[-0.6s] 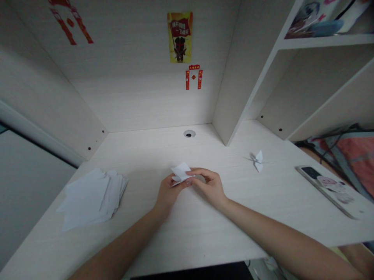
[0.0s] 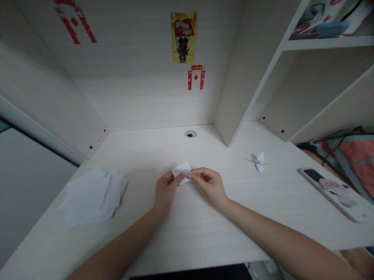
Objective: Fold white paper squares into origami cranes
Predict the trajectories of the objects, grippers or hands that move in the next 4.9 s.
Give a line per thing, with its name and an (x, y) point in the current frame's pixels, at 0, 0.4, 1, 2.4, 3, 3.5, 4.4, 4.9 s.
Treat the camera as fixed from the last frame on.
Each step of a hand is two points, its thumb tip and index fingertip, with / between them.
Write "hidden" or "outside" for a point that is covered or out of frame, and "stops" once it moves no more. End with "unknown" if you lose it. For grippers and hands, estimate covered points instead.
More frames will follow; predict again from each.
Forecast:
folded white origami paper: (182, 172) (183, 175) (185, 176) (184, 180) (182, 172) (189, 171) (187, 172) (185, 174)
left hand: (185, 174)/(185, 171) (184, 173)/(186, 172) (184, 174)/(185, 182) (183, 172)/(183, 182) (179, 169)/(182, 171) (185, 175)/(187, 174) (184, 173)/(185, 177) (186, 174)/(187, 179)
right hand: (190, 177)/(189, 174) (189, 178)/(189, 171) (189, 177)/(190, 164) (188, 178)/(185, 168) (191, 173)/(188, 175) (191, 172)/(193, 178) (194, 169)/(192, 176) (191, 172)/(190, 173)

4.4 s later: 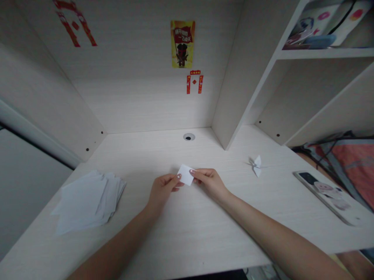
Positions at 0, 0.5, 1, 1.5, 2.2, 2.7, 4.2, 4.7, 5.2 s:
folded white origami paper: (186, 175) (183, 177) (185, 175) (189, 178) (192, 184) (185, 172) (179, 178) (181, 168) (184, 172)
left hand: (182, 177)/(184, 180) (184, 177)/(185, 183) (181, 176)/(182, 180) (184, 180)/(186, 184) (189, 184)/(189, 189) (181, 174)/(183, 177) (176, 171)/(177, 171) (181, 174)/(183, 176) (182, 176)/(184, 176)
right hand: (192, 173)/(190, 179) (190, 175)/(189, 176) (192, 174)/(190, 172) (192, 173)/(190, 173) (193, 173)/(191, 175) (193, 170)/(191, 170) (188, 177)/(189, 183) (192, 172)/(189, 175) (193, 182)/(188, 168)

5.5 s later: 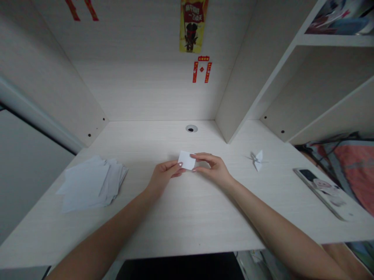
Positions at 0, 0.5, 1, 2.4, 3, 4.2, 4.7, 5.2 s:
left hand: (183, 165)/(185, 162) (183, 165)/(186, 163) (187, 170)/(190, 166) (186, 168)/(183, 160) (186, 168)/(183, 161) (186, 167)/(182, 166) (188, 167)/(179, 156) (188, 168)/(180, 157)
right hand: (194, 172)/(192, 156) (194, 172)/(192, 159) (196, 163)/(195, 164) (192, 165)/(192, 163) (193, 164)/(194, 161) (194, 163)/(194, 161) (193, 164)/(203, 166) (194, 164)/(206, 169)

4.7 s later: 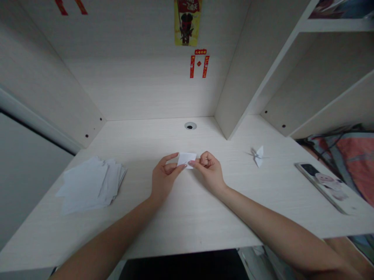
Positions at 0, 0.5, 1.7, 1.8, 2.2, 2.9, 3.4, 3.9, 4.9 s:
left hand: (187, 165)/(178, 154) (187, 166)/(179, 155) (188, 168)/(187, 161) (187, 167)/(185, 158) (188, 167)/(187, 160) (188, 168)/(187, 161) (186, 165)/(181, 157) (184, 164)/(180, 154) (189, 169)/(189, 168)
right hand: (192, 163)/(202, 164) (193, 162)/(205, 167) (193, 161)/(203, 157) (192, 162)/(198, 154) (190, 164)/(192, 155) (193, 160)/(196, 155) (195, 159)/(201, 160) (196, 158)/(201, 155) (194, 161)/(194, 156)

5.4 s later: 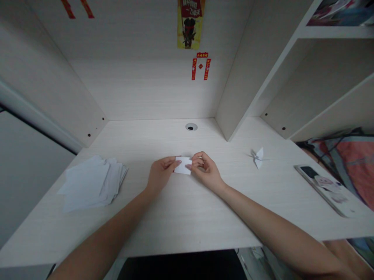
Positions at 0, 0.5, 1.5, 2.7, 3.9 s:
left hand: (181, 162)/(182, 162) (187, 170)/(187, 157) (183, 170)/(186, 167) (184, 165)/(184, 162) (183, 163)/(181, 164)

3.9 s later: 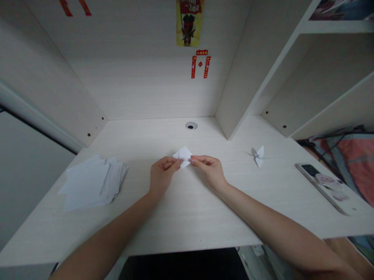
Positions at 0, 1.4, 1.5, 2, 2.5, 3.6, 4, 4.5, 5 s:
left hand: (183, 162)/(181, 163) (182, 162)/(174, 164) (181, 161)/(173, 163) (182, 161)/(174, 163) (182, 161)/(174, 162) (186, 165)/(187, 167) (184, 163)/(187, 165) (183, 165)/(185, 170) (180, 162)/(182, 168)
right hand: (192, 161)/(191, 158) (191, 161)/(191, 157) (193, 160)/(192, 156) (191, 161)/(190, 162) (191, 163)/(189, 165) (189, 165)/(188, 169) stops

